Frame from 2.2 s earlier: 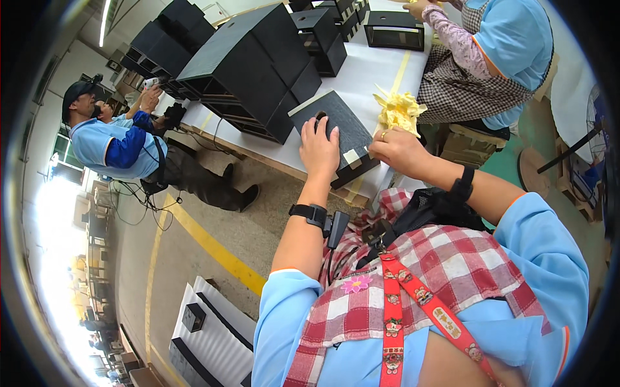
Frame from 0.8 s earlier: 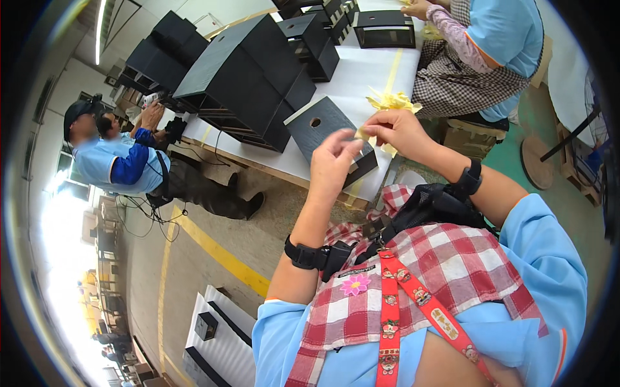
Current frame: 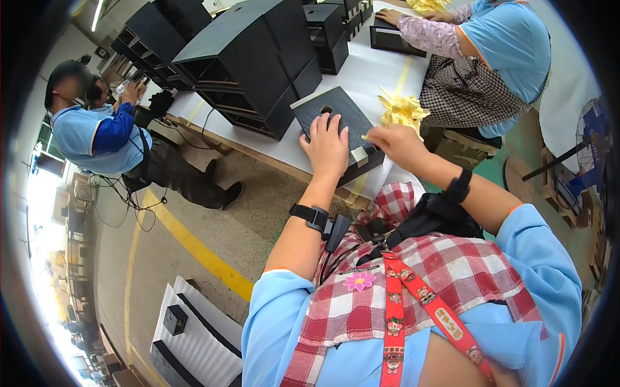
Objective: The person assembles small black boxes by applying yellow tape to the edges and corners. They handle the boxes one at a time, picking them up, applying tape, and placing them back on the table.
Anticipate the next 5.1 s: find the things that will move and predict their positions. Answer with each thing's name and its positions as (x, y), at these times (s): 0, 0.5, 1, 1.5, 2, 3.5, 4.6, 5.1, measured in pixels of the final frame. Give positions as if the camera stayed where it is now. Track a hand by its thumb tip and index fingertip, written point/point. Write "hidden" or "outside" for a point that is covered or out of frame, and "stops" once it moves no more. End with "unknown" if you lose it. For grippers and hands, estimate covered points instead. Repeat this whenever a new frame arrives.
small wad of yellow tape: (365, 137) (366, 138) (384, 169) (355, 137) (354, 138) (357, 135) (346, 139) (346, 144)
left hand: (345, 131)/(337, 117) (346, 132)/(337, 119) (346, 131)/(337, 117) (339, 148)/(338, 126) unknown
right hand: (370, 139)/(371, 136) (372, 143)/(369, 141) (391, 169)/(388, 167) (360, 138)/(357, 139) (361, 139)/(357, 138) (364, 135)/(358, 134) (353, 140)/(351, 136) (353, 144)/(351, 142)

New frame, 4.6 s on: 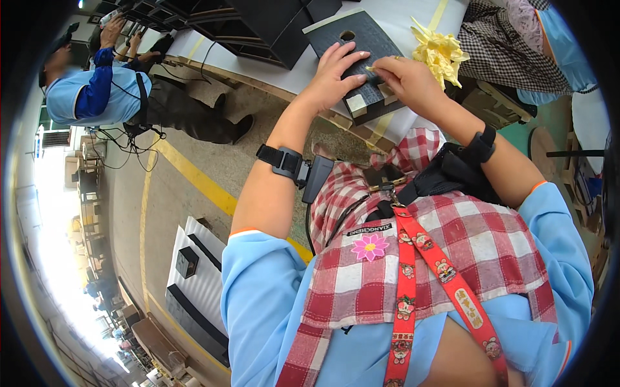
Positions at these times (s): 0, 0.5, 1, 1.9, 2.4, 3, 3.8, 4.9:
small wad of yellow tape: (371, 71) (370, 77) (392, 98) (372, 87) (371, 76) (363, 81) (415, 93) (377, 67)
right hand: (380, 73)/(377, 68) (380, 78)/(376, 75) (405, 107)/(404, 107) (372, 99)/(370, 90) (377, 78)/(375, 72) (372, 87)/(369, 81) (425, 88)/(420, 99) (382, 60)/(376, 65)

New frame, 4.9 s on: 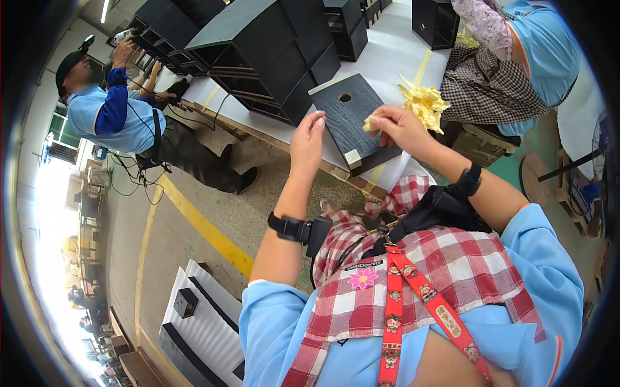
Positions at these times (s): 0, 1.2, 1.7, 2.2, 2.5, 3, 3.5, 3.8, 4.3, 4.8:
small wad of yellow tape: (370, 125) (346, 151) (356, 134) (355, 142) (357, 143) (366, 160) (393, 126) (384, 130) (371, 142) (376, 112)
left hand: (326, 120)/(326, 114) (349, 123)/(348, 106) (348, 122)/(346, 106) (349, 112)/(340, 99) (350, 111)/(342, 97) (347, 112)/(340, 98) (358, 129)/(359, 113) (379, 156)/(380, 149) (363, 139)/(364, 146) (336, 125)/(342, 130)
right hand: (374, 119)/(369, 123) (355, 155)/(352, 149) (364, 135)/(363, 130) (360, 142)/(363, 137) (364, 142)/(364, 138) (375, 164)/(373, 162) (399, 117)/(397, 130) (388, 119)/(386, 130) (375, 148)/(368, 144) (378, 109)/(377, 111)

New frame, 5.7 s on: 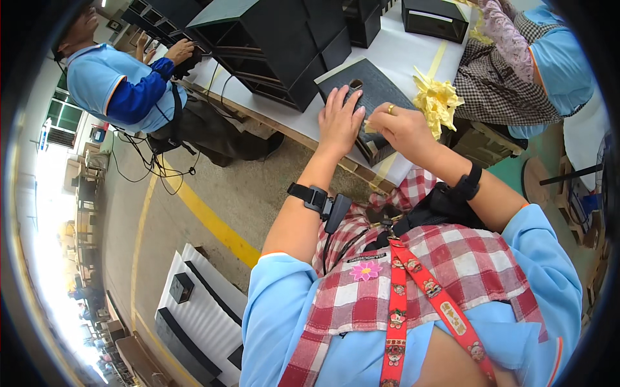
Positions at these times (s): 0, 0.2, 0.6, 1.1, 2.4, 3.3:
small wad of yellow tape: (369, 127) (369, 147) (363, 124) (369, 130) (396, 152) (401, 131)
right hand: (379, 122)/(377, 120) (380, 169)/(375, 167) (371, 138)/(370, 133) (378, 134)/(377, 133) (395, 159)/(391, 161) (398, 122)/(399, 135)

